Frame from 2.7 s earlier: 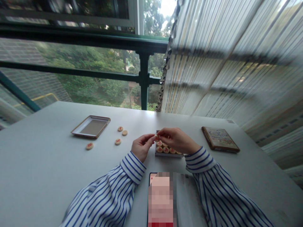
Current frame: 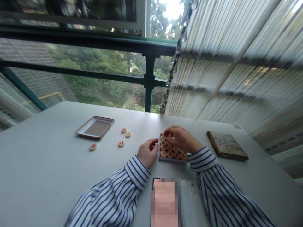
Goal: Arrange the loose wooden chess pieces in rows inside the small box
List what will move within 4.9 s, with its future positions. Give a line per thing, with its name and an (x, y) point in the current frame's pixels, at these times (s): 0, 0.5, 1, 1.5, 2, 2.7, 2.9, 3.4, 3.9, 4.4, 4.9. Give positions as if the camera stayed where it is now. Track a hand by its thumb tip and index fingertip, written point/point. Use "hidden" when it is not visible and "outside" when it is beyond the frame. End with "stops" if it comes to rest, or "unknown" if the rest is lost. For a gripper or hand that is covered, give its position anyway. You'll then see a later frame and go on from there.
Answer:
left hand: (159, 144)/(160, 140) (159, 144)/(160, 141) (159, 143)/(160, 141) (159, 143)/(159, 141) (159, 144)/(160, 141) (159, 144)/(160, 141) (159, 144)/(160, 141) (159, 144)/(160, 141) (159, 143)/(159, 141) (159, 143)/(159, 141) (153, 142)/(153, 141)
right hand: (166, 137)/(165, 135) (164, 138)/(165, 139) (163, 140)/(166, 141) (164, 140)/(165, 141) (165, 139)/(163, 141) (166, 140)/(163, 141) (165, 141)/(163, 142) (169, 136)/(166, 136) (172, 128)/(169, 128) (172, 128)/(168, 128) (170, 131)/(166, 128)

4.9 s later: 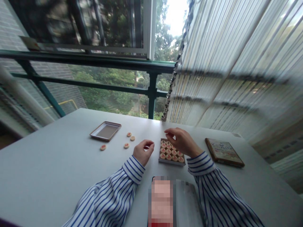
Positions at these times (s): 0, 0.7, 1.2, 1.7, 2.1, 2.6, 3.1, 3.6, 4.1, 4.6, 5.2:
round wooden chess piece: (103, 148) (103, 148) (103, 148) (104, 147) (105, 146) (111, 146) (128, 145) (145, 145) (156, 144) (161, 144) (161, 145)
left hand: (154, 144)/(154, 144) (114, 154)/(114, 153) (102, 149)/(103, 145) (104, 146)/(105, 144) (104, 146)/(107, 142) (112, 146)/(113, 141) (129, 147)/(129, 140) (146, 147)/(145, 140) (158, 147)/(157, 139) (162, 148)/(162, 140) (162, 150)/(162, 142)
right hand: (168, 135)/(165, 133) (152, 142)/(148, 141) (126, 149)/(126, 150) (123, 151)/(124, 151) (125, 150)/(124, 149) (132, 146)/(131, 145) (148, 146)/(145, 144) (158, 145)/(156, 143) (165, 143)/(162, 143) (166, 143)/(164, 144) (164, 145)/(161, 145)

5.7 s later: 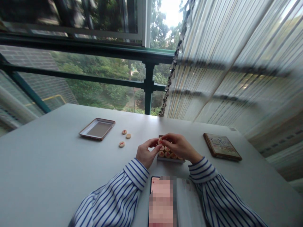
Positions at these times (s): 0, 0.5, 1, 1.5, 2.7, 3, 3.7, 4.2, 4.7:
round wooden chess piece: (160, 142) (160, 142) (159, 141) (159, 142) (164, 134) (164, 136) stops
right hand: (162, 141)/(160, 141) (162, 141)/(161, 142) (160, 145)/(158, 141) (159, 145)/(158, 143) (164, 134)/(165, 134) (163, 136)/(164, 136) (163, 137)/(163, 138) stops

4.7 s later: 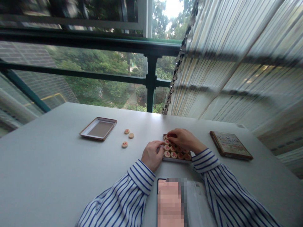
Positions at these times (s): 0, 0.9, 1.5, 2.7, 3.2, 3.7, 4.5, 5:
left hand: (163, 147)/(166, 144) (163, 147)/(166, 144) (163, 147)/(166, 143) (163, 147)/(166, 144) (162, 146)/(164, 142) (150, 141)/(150, 137) (124, 142)/(123, 135) (127, 146)/(126, 139)
right hand: (169, 137)/(168, 138) (168, 137)/(167, 138) (168, 137)/(167, 138) (172, 131)/(171, 133) (176, 126)/(174, 128) (175, 127)/(172, 128) (163, 137)/(162, 138) (144, 146)/(144, 146)

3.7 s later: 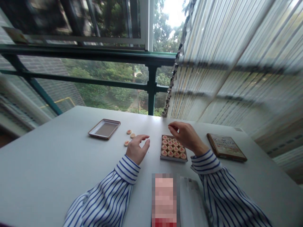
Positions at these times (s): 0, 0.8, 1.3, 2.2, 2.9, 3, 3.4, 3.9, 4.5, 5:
round wooden chess piece: (127, 143) (127, 143) (128, 143) (128, 143) (131, 140) (132, 140) (140, 140) (156, 133) (161, 139) (163, 140)
left hand: (149, 140)/(149, 137) (126, 141)/(125, 135) (129, 145)/(128, 139) (129, 144)/(127, 140) (133, 142)/(132, 139) (134, 142)/(133, 138) (142, 142)/(141, 137) (158, 136)/(156, 129) (163, 142)/(160, 137) (164, 144)/(161, 138)
right hand: (170, 127)/(169, 129) (160, 136)/(159, 138) (143, 144)/(143, 144) (142, 146)/(142, 146) (144, 145)/(143, 143) (147, 144)/(145, 142) (157, 142)/(154, 139) (168, 138)/(164, 134) (169, 137)/(166, 136) (166, 139)/(163, 139)

